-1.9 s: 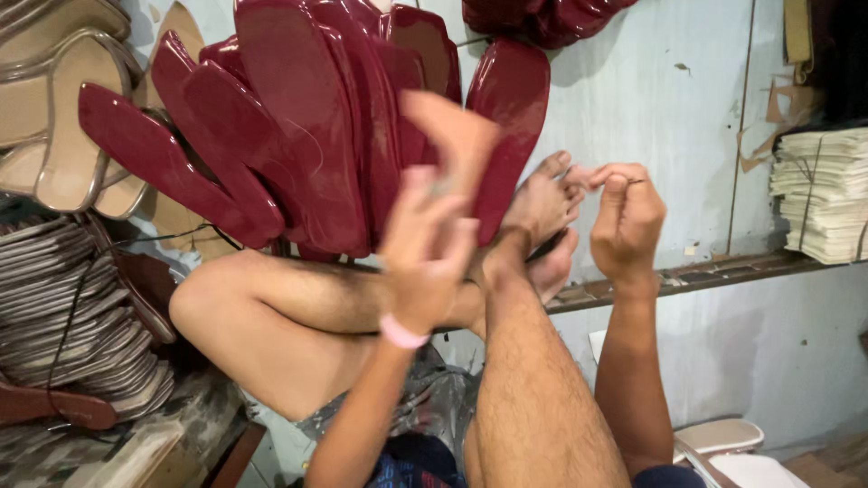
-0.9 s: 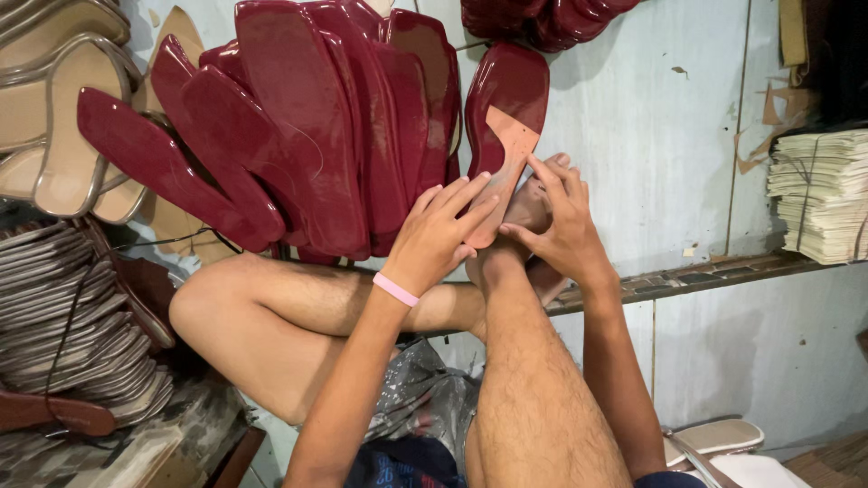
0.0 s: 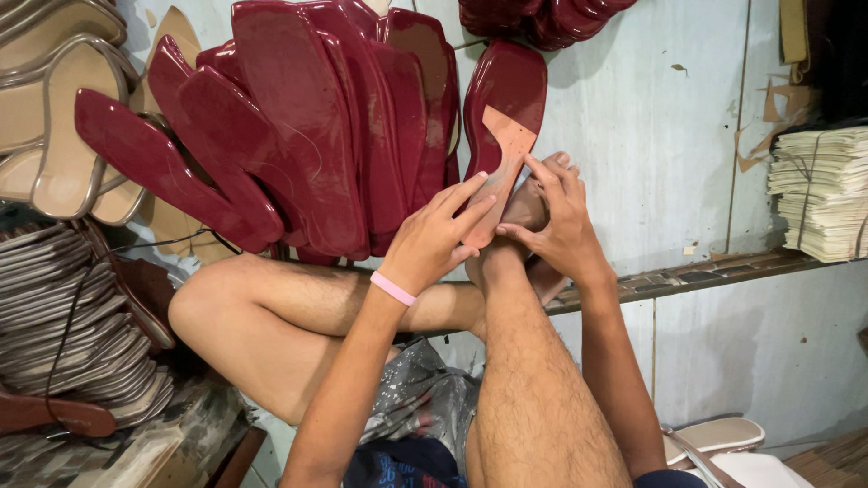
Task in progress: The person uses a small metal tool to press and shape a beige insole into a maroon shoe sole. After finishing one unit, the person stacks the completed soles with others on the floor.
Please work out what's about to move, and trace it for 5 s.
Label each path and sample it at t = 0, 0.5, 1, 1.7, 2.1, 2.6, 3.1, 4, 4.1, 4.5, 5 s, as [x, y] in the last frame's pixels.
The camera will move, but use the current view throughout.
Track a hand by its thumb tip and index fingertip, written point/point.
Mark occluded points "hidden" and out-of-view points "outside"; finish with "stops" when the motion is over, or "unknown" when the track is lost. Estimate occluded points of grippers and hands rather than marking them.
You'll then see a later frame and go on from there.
peach-beige insole template: [509, 163] [509, 161] [512, 149] [498, 159] [298, 179] [499, 150] [509, 157] stops
thin metal tool: hidden [593, 166] [514, 177] [549, 144] [606, 174] hidden hidden hidden hidden hidden hidden
glossy maroon sole: [498, 138] [498, 138] [498, 138] [492, 139] [267, 132] [288, 128] stops
left hand: [475, 253]/[493, 196] [475, 246]/[493, 196] [470, 234]/[489, 196] [480, 217]/[477, 196] [319, 229]/[304, 220] [483, 213]/[479, 174] [471, 239]/[491, 191] [474, 242]/[492, 192] [474, 243]/[493, 191] [475, 244]/[492, 193] [471, 228]/[490, 191]
right hand: [496, 233]/[527, 157] [591, 161]/[573, 158] [514, 184]/[501, 171] [583, 143]/[566, 140] [632, 168]/[610, 165] [537, 193]/[543, 171] [496, 226]/[530, 154] [494, 227]/[527, 155] [494, 228]/[527, 155] [495, 228]/[527, 156] [571, 166]/[556, 161]

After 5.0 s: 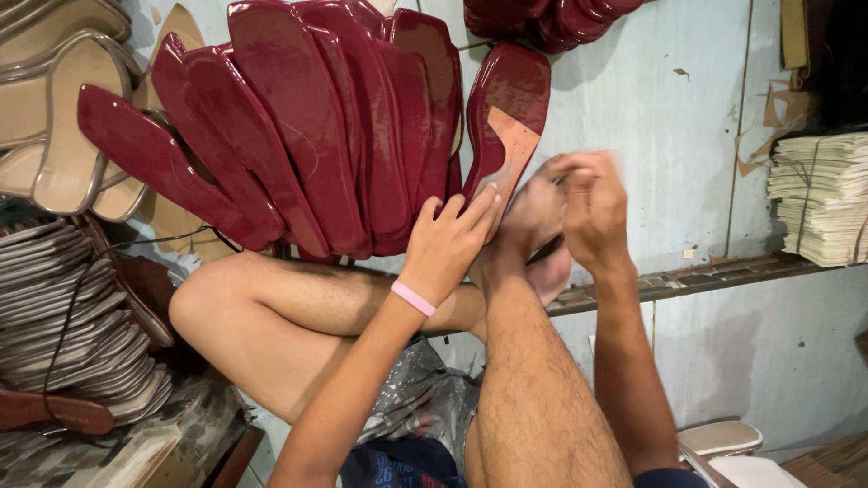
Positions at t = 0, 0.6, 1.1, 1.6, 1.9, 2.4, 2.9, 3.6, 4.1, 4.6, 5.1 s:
peach-beige insole template: [513, 160] [515, 147] [512, 159] [277, 163] [426, 155] [514, 162] [512, 161] [511, 161] [507, 160] [509, 153] [502, 169]
thin metal tool: hidden [523, 166] [562, 144] [599, 188] [602, 191] hidden hidden hidden [552, 152] [511, 182] [502, 140]
glossy maroon sole: [502, 138] [502, 138] [502, 140] [244, 130] [233, 142] stops
left hand: [475, 231]/[495, 193] [475, 232]/[493, 196] [499, 216]/[486, 188] [311, 214]/[282, 205] [431, 223]/[409, 205] [475, 254]/[496, 200] [473, 246]/[494, 196] [472, 249]/[499, 197] [473, 232]/[491, 192] stops
right hand: [576, 170]/[561, 165] [527, 166]/[518, 152] [591, 142]/[573, 137] [610, 180]/[592, 175] [616, 182]/[599, 183] [510, 218]/[541, 155] [502, 220]/[538, 149] [501, 220]/[536, 149] [575, 161]/[558, 159] [502, 188]/[498, 183] [499, 146]/[499, 137]

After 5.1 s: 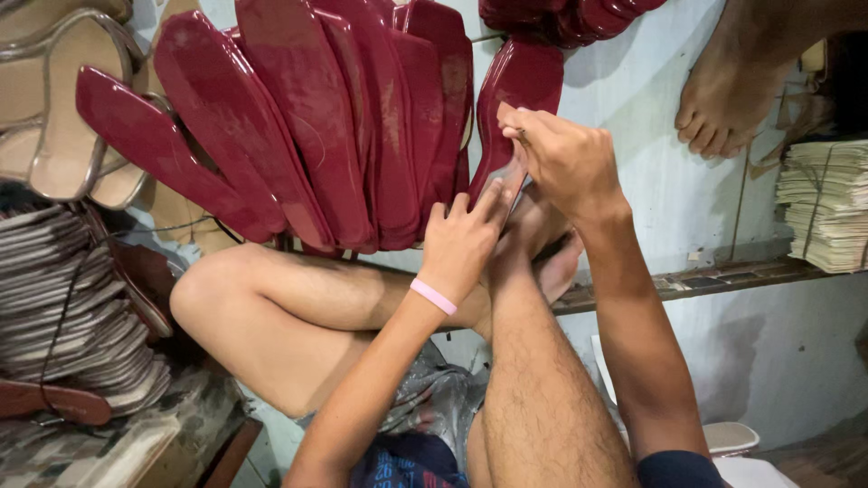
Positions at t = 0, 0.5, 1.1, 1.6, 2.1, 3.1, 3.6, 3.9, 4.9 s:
peach-beige insole template: [515, 163] [525, 156] [270, 145] [534, 155] [524, 163] [521, 159] [522, 160] [525, 147] [524, 157]
thin metal tool: [518, 133] [573, 170] [617, 189] [595, 187] hidden hidden [590, 156] [534, 169] [562, 138]
glossy maroon sole: [506, 125] [516, 137] [237, 112] [251, 129] stops
left hand: [483, 227]/[503, 188] [512, 211]/[501, 183] [310, 197]/[283, 185] [520, 213]/[508, 189] [479, 242]/[506, 195] [474, 235]/[509, 195] [475, 229]/[509, 196] [481, 229]/[506, 195] [510, 208]/[503, 168]
right hand: [515, 138]/[515, 130] [589, 168]/[573, 163] [626, 182]/[606, 176] [598, 181]/[590, 182] [516, 206]/[555, 142] [532, 191]/[563, 144] [588, 157]/[576, 153] [550, 172]/[541, 169] [585, 139]/[572, 136]

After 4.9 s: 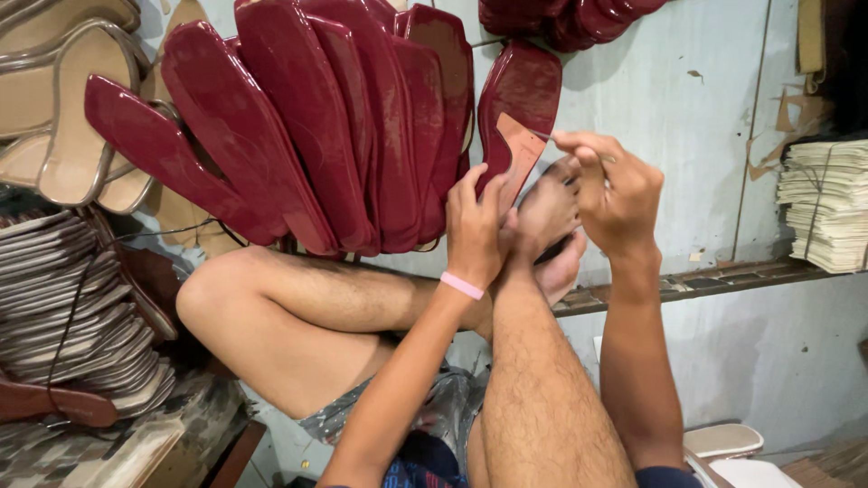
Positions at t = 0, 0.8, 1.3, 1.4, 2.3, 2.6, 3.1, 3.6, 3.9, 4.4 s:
peach-beige insole template: [522, 160] [319, 136] [480, 155] [514, 149] stops
thin metal tool: [559, 141] [612, 185] [606, 184] [593, 189] hidden hidden hidden hidden [522, 185] [536, 158]
glossy maroon sole: [513, 138] [283, 97] [271, 121] stops
left hand: [509, 211]/[501, 172] [346, 187]/[307, 165] [477, 213]/[463, 179] [517, 195]/[503, 160] [479, 218]/[504, 182] [483, 221]/[510, 185] [489, 228]/[509, 187] [500, 230]/[506, 187] [513, 230]/[506, 205] [509, 227]/[503, 207]
right hand: [582, 142]/[569, 139] [629, 180]/[610, 175] [624, 182]/[606, 183] [606, 172]/[593, 177] [515, 200]/[547, 130] [515, 201]/[546, 130] [513, 199]/[560, 125] [543, 171]/[566, 129] [538, 172]/[521, 162] [537, 161]/[530, 151]

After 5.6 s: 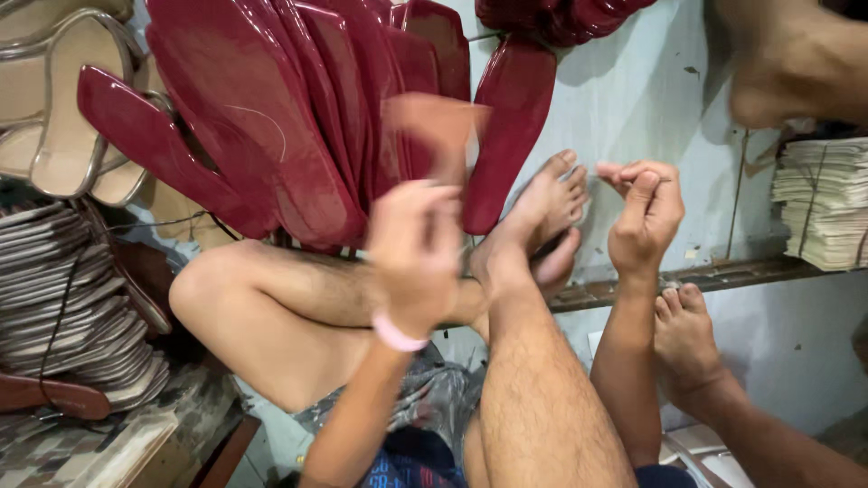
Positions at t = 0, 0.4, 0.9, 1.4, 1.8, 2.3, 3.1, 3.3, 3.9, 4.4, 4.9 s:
peach-beige insole template: [445, 140] [526, 149] [517, 162] [519, 163] [521, 163] [520, 161] [520, 152] [519, 153] [511, 165] [405, 195] [516, 147]
thin metal tool: [624, 178] hidden hidden hidden hidden hidden [523, 179] [518, 179] [537, 150] [609, 182] [603, 180]
glossy maroon sole: [509, 133] [509, 133] [509, 133] [509, 133] [509, 133] [509, 133] [509, 133] [509, 133] [503, 144] [413, 148] [278, 142]
left hand: [442, 215]/[443, 204] [494, 228]/[505, 181] [476, 222]/[500, 190] [484, 227]/[504, 191] [486, 226]/[505, 194] [484, 224]/[503, 195] [490, 221]/[501, 194] [491, 220]/[501, 196] [500, 216]/[493, 198] [390, 272]/[391, 262] [470, 192]/[468, 183]
right hand: [645, 176]/[624, 177] [542, 189]/[564, 148] [511, 203]/[543, 138] [510, 205]/[546, 141] [509, 205]/[546, 141] [567, 162]/[574, 144] [520, 181]/[515, 177] [523, 185]/[516, 180] [564, 154]/[545, 150] [640, 174]/[617, 171] [617, 167]/[604, 169]

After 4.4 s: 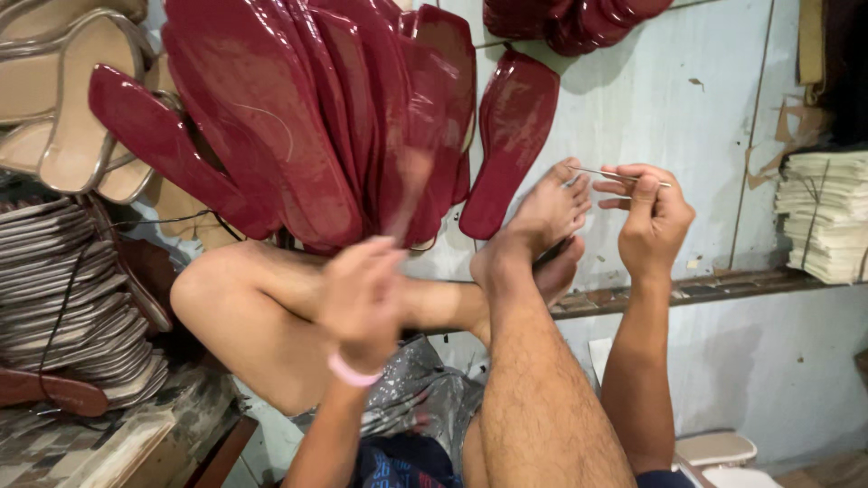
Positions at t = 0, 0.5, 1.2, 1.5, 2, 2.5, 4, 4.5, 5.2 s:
peach-beige insole template: [410, 183] [523, 138] [525, 149] [527, 151] [527, 152] [526, 152] [525, 153] [527, 146] [522, 147]
thin metal tool: [616, 176] [610, 174] hidden hidden hidden hidden [607, 140] [530, 174] [536, 123]
glossy maroon sole: [418, 136] [279, 126] stops
left hand: [392, 262]/[394, 251] [475, 182]/[474, 174] [477, 216]/[499, 177] [489, 217]/[507, 176] [497, 217]/[514, 193] [498, 219]/[513, 194] [487, 221]/[506, 194] [485, 225]/[505, 193] [503, 217]/[503, 192]
right hand: [648, 169]/[625, 165] [625, 161]/[611, 162] [524, 184]/[546, 123] [524, 185]/[549, 129] [523, 186]/[550, 132] [523, 186]/[550, 133] [596, 142]/[595, 146] [533, 178]/[521, 165] [537, 122]/[530, 114]

